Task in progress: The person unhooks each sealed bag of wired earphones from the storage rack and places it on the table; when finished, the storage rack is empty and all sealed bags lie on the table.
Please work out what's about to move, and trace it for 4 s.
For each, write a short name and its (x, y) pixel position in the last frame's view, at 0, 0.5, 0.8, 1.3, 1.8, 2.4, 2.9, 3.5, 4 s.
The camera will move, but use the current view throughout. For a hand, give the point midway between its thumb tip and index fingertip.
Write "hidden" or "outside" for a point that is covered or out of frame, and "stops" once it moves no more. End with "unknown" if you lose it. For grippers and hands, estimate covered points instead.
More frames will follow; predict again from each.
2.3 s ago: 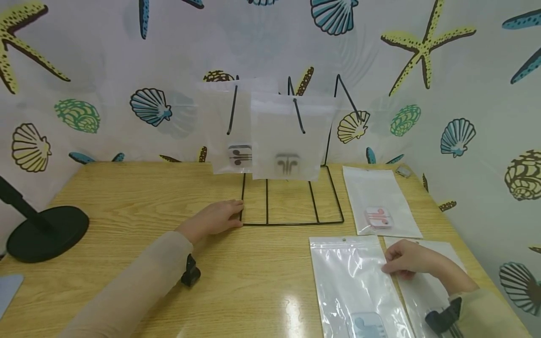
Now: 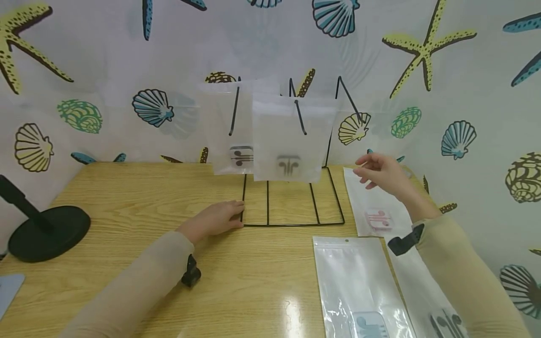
sealed bag of white earphones: (291, 139) (291, 139) (291, 139) (291, 138) (292, 139) (294, 144) (295, 151) (297, 160) (302, 170)
right hand: (332, 169) (313, 140) (307, 133) (304, 138) (305, 140) (308, 144) (309, 148) (312, 155) (319, 163)

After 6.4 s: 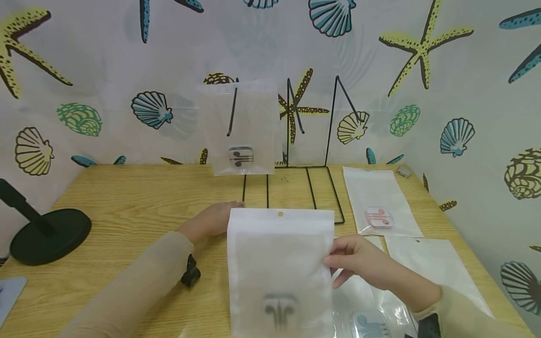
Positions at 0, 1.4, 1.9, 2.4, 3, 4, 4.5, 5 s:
sealed bag of white earphones: (281, 280) (271, 291) stops
left hand: (235, 208) (234, 211) (234, 211) (234, 211) (234, 211) (234, 211) (228, 198) (208, 160)
right hand: (305, 254) (288, 256) (292, 253) (303, 237) (318, 201) (312, 218) stops

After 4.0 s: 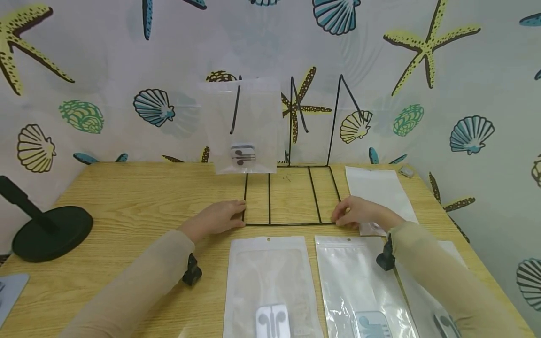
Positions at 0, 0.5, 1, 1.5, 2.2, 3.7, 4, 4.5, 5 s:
sealed bag of black earphones: (243, 127) (243, 127) (243, 127) (243, 127) (240, 127) (237, 135) (238, 137) (238, 143) (238, 150)
left hand: (235, 210) (230, 197) (210, 159) (203, 143) (209, 147) (199, 147) (201, 148) (202, 154) (202, 159)

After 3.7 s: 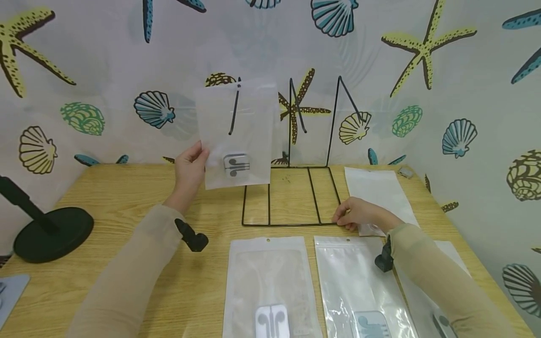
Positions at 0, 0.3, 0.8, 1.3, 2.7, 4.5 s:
sealed bag of black earphones: (237, 136) (238, 138) (237, 145) (238, 151) (227, 178) (179, 199)
left hand: (199, 148) (201, 150) (202, 155) (202, 160) (190, 185) (148, 195)

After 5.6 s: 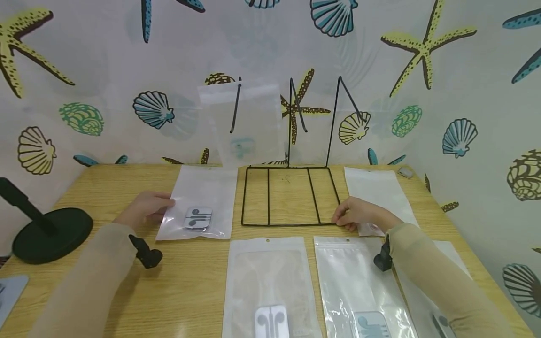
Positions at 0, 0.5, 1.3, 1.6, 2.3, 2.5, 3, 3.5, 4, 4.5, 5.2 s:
sealed bag of blue earphones: (243, 125) (243, 125) (243, 125) (243, 125) (240, 126) (240, 126) (242, 127) (242, 128) (241, 134) (239, 138) (235, 152)
left hand: (169, 197) (164, 194) (187, 141) (194, 134) (208, 135) (211, 135) (213, 135) (213, 137) (210, 138) (207, 138) (203, 151)

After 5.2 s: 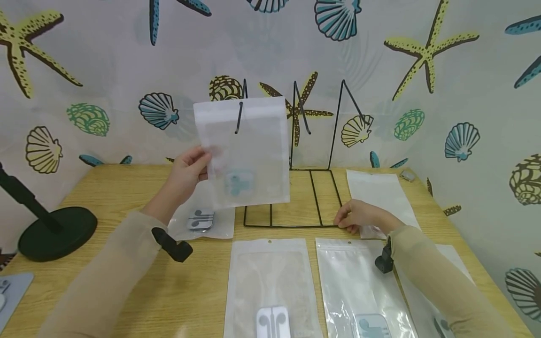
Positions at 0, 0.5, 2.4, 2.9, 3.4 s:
sealed bag of blue earphones: (243, 152) (243, 164) hidden (184, 277) (171, 294)

